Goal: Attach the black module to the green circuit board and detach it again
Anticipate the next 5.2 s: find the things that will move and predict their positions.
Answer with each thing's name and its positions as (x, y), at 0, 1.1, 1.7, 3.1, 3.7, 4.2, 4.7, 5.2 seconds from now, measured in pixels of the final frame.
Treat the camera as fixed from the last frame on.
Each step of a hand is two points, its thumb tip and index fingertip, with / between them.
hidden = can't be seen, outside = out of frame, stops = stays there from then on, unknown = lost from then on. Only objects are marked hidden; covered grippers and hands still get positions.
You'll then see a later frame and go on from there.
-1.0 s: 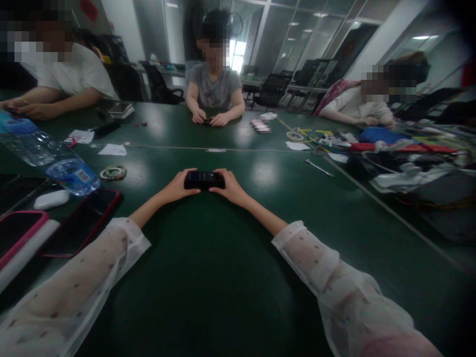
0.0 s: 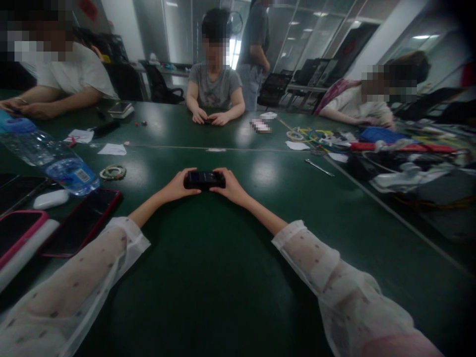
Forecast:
black rectangular module: (205, 179) (223, 170) (223, 169) (207, 172) (203, 179) stops
right hand: (212, 189)/(213, 173) (224, 177)/(233, 164) (226, 177)/(232, 165) (214, 181)/(218, 164) (211, 188)/(212, 173) stops

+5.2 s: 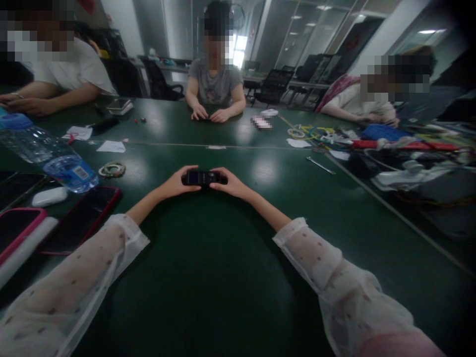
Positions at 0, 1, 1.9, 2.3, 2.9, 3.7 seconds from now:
left hand: (199, 190)/(199, 167) (199, 194)/(201, 170) (199, 190)/(199, 169) (200, 189)/(199, 169) (199, 187)/(193, 175) (197, 185)/(198, 169)

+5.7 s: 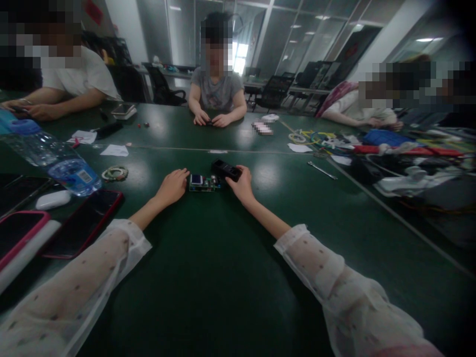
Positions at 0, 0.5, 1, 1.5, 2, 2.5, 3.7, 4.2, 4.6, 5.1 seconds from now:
black rectangular module: (226, 171) (226, 171) (226, 170) (219, 165) (207, 175) (205, 182) stops
right hand: (228, 178)/(236, 167) (228, 178)/(236, 168) (228, 178)/(236, 168) (223, 174)/(230, 162) (215, 183)/(217, 168) (212, 191)/(212, 175) stops

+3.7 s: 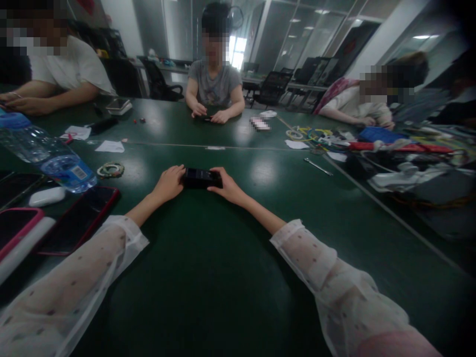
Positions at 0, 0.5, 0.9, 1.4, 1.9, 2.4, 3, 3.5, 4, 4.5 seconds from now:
black rectangular module: (202, 178) (202, 179) (203, 179) (203, 177) (202, 178) (202, 179) (204, 177) (213, 163) (220, 164) (221, 168)
right hand: (209, 189)/(210, 172) (209, 189)/(210, 172) (209, 189)/(210, 172) (210, 188)/(210, 170) (211, 188)/(210, 170) (209, 188)/(209, 169) (210, 186)/(211, 170) (215, 175)/(224, 160) (223, 174)/(230, 161) (222, 176)/(230, 163)

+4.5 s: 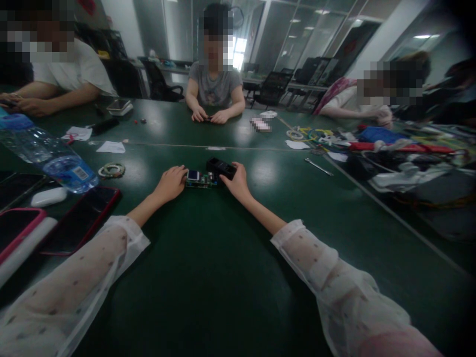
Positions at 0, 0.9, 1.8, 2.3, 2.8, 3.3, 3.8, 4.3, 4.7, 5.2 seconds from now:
black rectangular module: (222, 169) (218, 161) (202, 178) stops
right hand: (222, 176)/(230, 163) (222, 172)/(229, 159) (208, 187)/(209, 171) stops

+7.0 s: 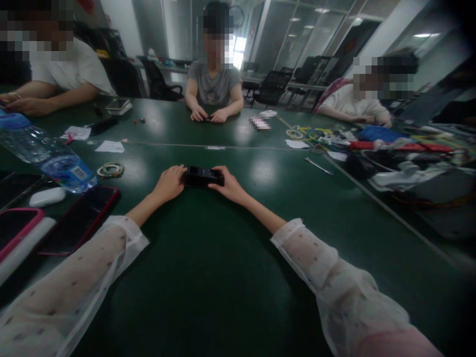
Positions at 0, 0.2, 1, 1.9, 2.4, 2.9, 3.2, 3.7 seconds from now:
black rectangular module: (204, 177) (205, 175) (220, 161) (223, 166) (213, 161) (201, 177) stops
right hand: (210, 185)/(212, 170) (210, 184)/(214, 169) (222, 172)/(231, 160) (224, 175)/(232, 164) (218, 173)/(224, 158) (209, 185)/(208, 170) stops

